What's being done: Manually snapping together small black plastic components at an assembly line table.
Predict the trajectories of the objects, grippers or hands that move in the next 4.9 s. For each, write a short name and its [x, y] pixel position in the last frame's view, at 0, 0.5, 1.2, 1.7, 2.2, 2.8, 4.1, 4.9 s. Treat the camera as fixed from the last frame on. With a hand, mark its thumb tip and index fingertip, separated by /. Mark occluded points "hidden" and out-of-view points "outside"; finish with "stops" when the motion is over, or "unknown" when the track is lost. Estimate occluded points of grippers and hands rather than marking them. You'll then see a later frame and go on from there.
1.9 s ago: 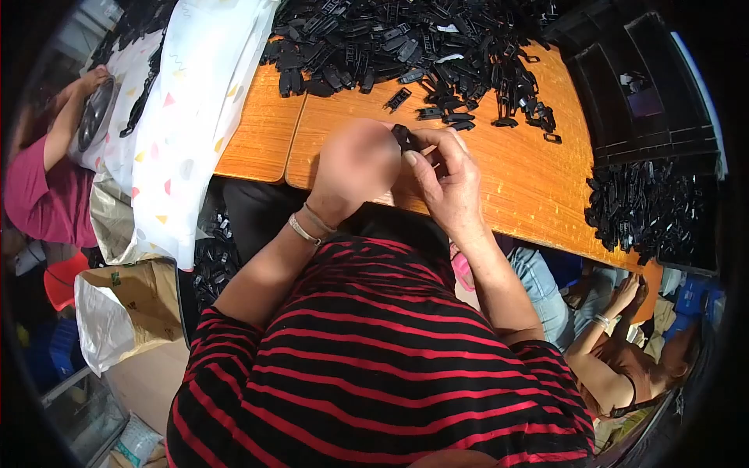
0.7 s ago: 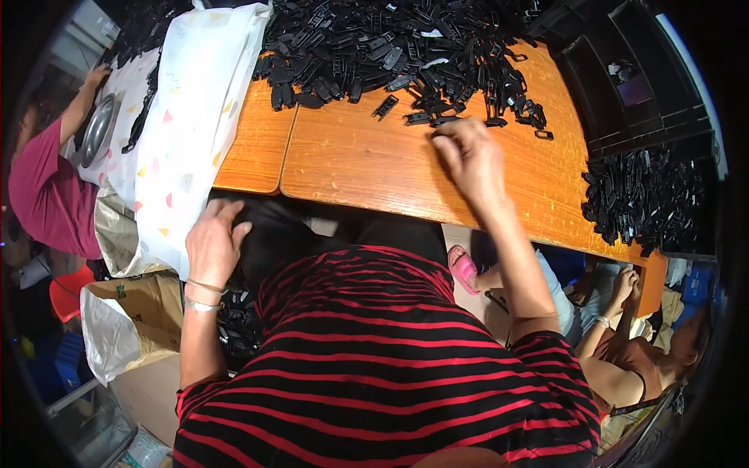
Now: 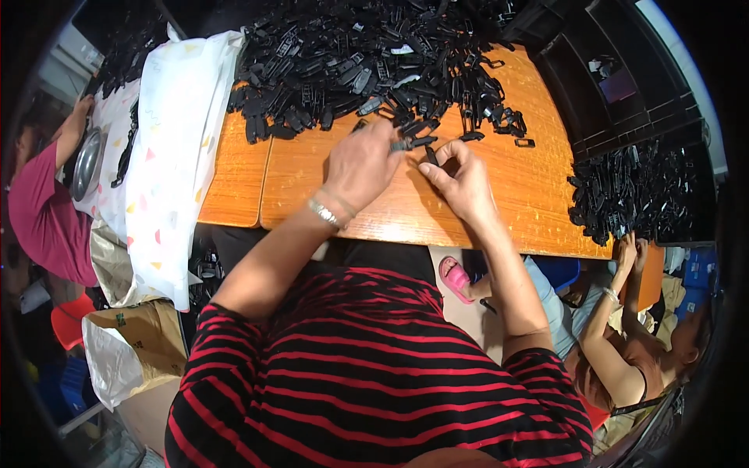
black plastic buckle frame: [431, 156] [400, 149] [388, 156] hidden hidden hidden hidden hidden
black plastic buckle cover: [400, 145] [391, 147] [382, 149] [370, 179] hidden hidden hidden hidden
black plastic buckle cover: [360, 125] [360, 125] [360, 125] [360, 125] [360, 125] [363, 126] [370, 162] hidden
black plastic buckle frame: [423, 142] [423, 142] [423, 142] [423, 142] [423, 142] [425, 151] [366, 175] hidden
left hand: [399, 152]/[388, 139] [387, 154]/[389, 137] [379, 161]/[379, 138] [366, 174]/[380, 175] [230, 264]/[226, 253] [362, 134]/[349, 128] [365, 172]/[372, 154] [215, 260]/[208, 248]
right hand: [425, 165]/[441, 162] [398, 159]/[410, 156] [393, 168]/[397, 147] [364, 201]/[374, 166] [397, 163]/[403, 146] [437, 158]/[443, 154] [379, 182]/[383, 164] [400, 131]/[406, 117]

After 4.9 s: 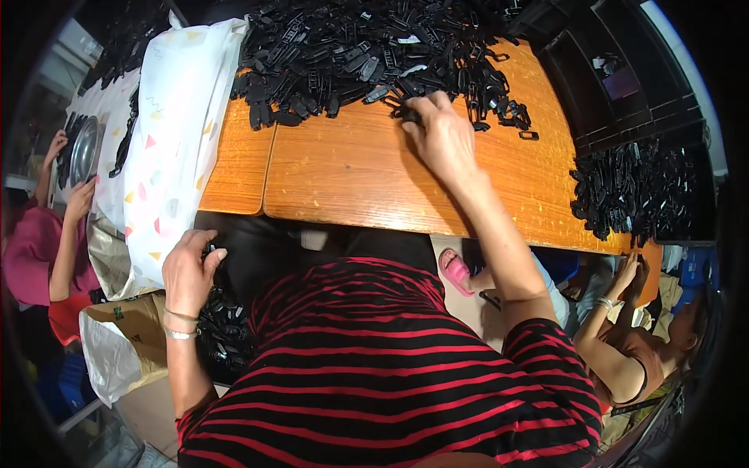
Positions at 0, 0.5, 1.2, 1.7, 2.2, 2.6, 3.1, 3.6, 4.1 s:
black plastic buckle cover: [410, 115] [381, 131] [359, 146] [366, 139] [362, 138] [362, 142] hidden hidden hidden
black plastic buckle frame: hidden [391, 114] [393, 124] [384, 130] [374, 138] [372, 147] hidden hidden hidden
black plastic buckle cover: hidden hidden [286, 118] [286, 118] [286, 118] [286, 118] [286, 118] [286, 118] [262, 121]
left hand: [216, 249]/[209, 237] [359, 149]/[360, 133] [348, 139]/[357, 132] [362, 140]/[365, 129] [359, 147]/[363, 125] [356, 152]/[360, 129] [349, 170]/[364, 168] [221, 235]/[219, 224] [253, 124]/[261, 109]
right hand: [407, 122]/[413, 108] [394, 136]/[398, 125] [404, 127]/[413, 118] [393, 133]/[394, 122] [373, 156]/[378, 133] [374, 159]/[376, 138] [347, 196]/[357, 160] [372, 141]/[381, 124] [390, 128]/[394, 117]

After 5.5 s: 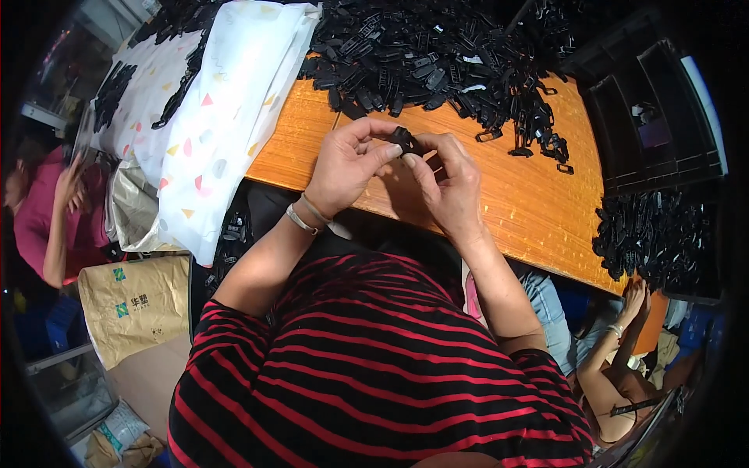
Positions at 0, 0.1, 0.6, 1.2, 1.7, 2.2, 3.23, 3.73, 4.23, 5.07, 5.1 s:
black plastic buckle frame: [488, 135] [488, 135] [488, 135] [485, 133] [424, 146] [411, 143] [402, 143] [398, 161] hidden hidden hidden
black plastic buckle cover: [352, 110] [352, 110] [352, 110] [352, 110] [366, 127] [401, 138] [392, 139] [388, 156] hidden hidden hidden
black plastic buckle frame: hidden hidden hidden hidden [485, 132] [485, 132] [485, 132] [485, 132] [485, 132] [447, 153] [447, 153]
left hand: [396, 149]/[400, 132] [395, 152]/[398, 131] [382, 160]/[394, 169] [306, 166]/[308, 153] [358, 130]/[360, 117] [396, 148]/[399, 136] [387, 146]/[391, 129] [388, 165]/[394, 146] [304, 191]/[311, 188] [328, 108]/[327, 97] [329, 110]/[325, 99]
right hand: [410, 157]/[418, 141] [409, 158]/[415, 143] [364, 193]/[386, 161] [490, 139]/[489, 124] [429, 156]/[429, 143] [414, 136]/[412, 125] [403, 154]/[407, 135] [393, 170]/[408, 137] [367, 194]/[368, 163] [455, 157]/[457, 149] [454, 157]/[457, 150]

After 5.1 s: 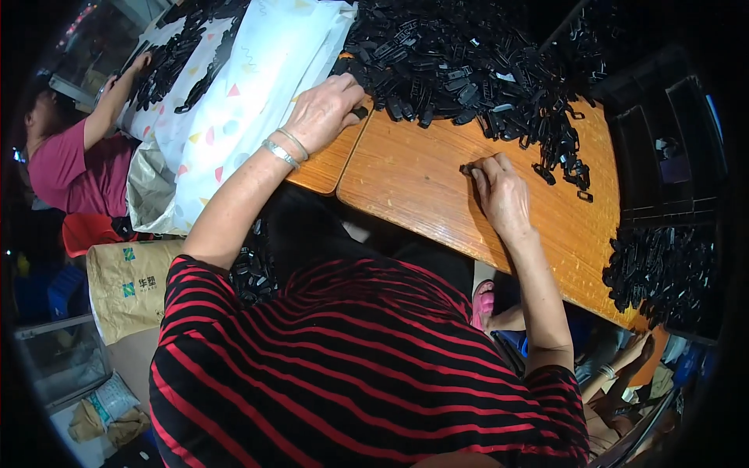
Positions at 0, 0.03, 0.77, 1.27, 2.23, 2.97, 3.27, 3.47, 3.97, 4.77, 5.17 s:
black plastic buckle frame: [470, 168] [470, 169] [431, 155] [412, 176] hidden hidden hidden hidden hidden hidden hidden
black plastic buckle cover: [358, 112] [360, 115] [420, 148] [403, 169] [427, 200] hidden hidden hidden hidden hidden hidden
black plastic buckle frame: hidden hidden hidden hidden hidden hidden hidden hidden [463, 177] [486, 160] [458, 163]
black plastic buckle cover: hidden hidden hidden hidden hidden hidden hidden [404, 126] [423, 145] [434, 157] [434, 154]
left hand: [355, 111]/[355, 100] [355, 113]/[353, 102] [414, 158]/[416, 137] [405, 172]/[415, 168] [423, 198]/[435, 185] [319, 197]/[324, 183] [377, 116]/[389, 96] [396, 133]/[409, 114] [403, 152]/[418, 142] [425, 149]/[428, 148] [428, 159]/[435, 145]
right hand: [477, 172]/[480, 165] [476, 173]/[480, 166] [430, 162]/[436, 147] [405, 187]/[419, 163] [411, 197]/[421, 156] [557, 168]/[562, 143] [533, 162]/[527, 140] [498, 165]/[491, 144] [473, 185]/[473, 172] [489, 170]/[497, 152] [461, 174]/[468, 162]

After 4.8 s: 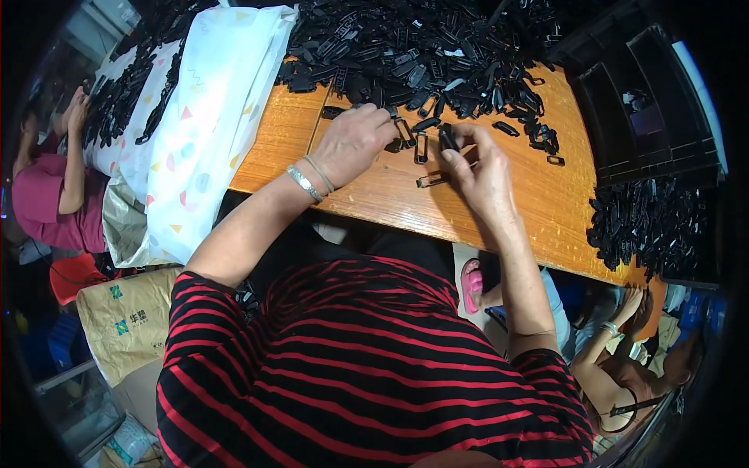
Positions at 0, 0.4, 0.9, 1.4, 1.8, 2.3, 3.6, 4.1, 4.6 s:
black plastic buckle frame: [447, 140] [419, 148] [413, 143] [398, 159] hidden hidden hidden hidden hidden
black plastic buckle frame: [432, 180] [432, 180] [432, 180] [432, 180] [432, 180] [431, 179] [386, 166] hidden hidden
black plastic buckle cover: hidden hidden hidden [356, 131] [356, 131] [356, 131] [372, 156] hidden hidden
left hand: [383, 139]/[386, 138] [388, 149]/[392, 134] [395, 150]/[400, 128] [389, 167]/[396, 146] [352, 179]/[365, 196] [310, 168]/[302, 160] [373, 165]/[378, 150] [328, 173]/[339, 187] [317, 139]/[318, 124]
right hand: [451, 150]/[458, 131] [423, 159]/[429, 145] [412, 160]/[418, 140] [396, 173]/[404, 155] [344, 215]/[355, 177] [442, 187]/[442, 168] [380, 173]/[388, 156] [331, 207]/[342, 176] [405, 135]/[412, 122]

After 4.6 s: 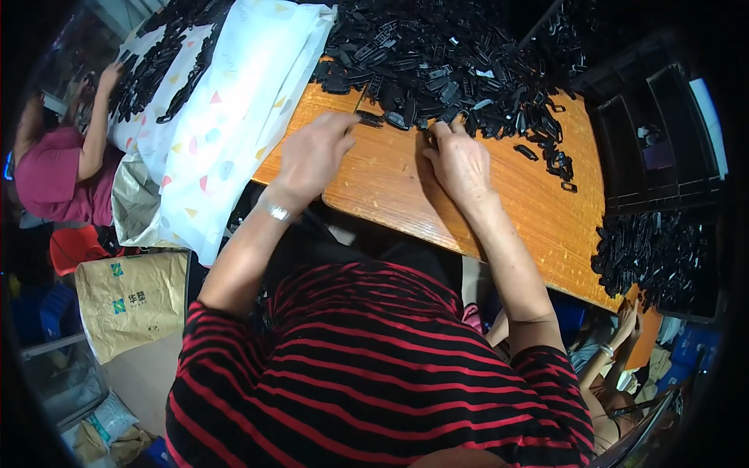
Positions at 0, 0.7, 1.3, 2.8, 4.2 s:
black plastic buckle frame: [429, 138] [401, 151] [414, 142] hidden hidden
black plastic buckle cover: [369, 118] [384, 147] [390, 139] hidden hidden
black plastic buckle frame: [448, 160] [448, 160] [448, 160] [448, 160] [427, 141]
left hand: [345, 141]/[348, 126] [384, 156]/[392, 136] [389, 150]/[393, 131] [336, 194]/[339, 205] [406, 150]/[407, 138]
right hand: [430, 148]/[438, 135] [400, 162]/[395, 133] [408, 157]/[414, 139] [353, 214]/[365, 185] [424, 149]/[430, 133]

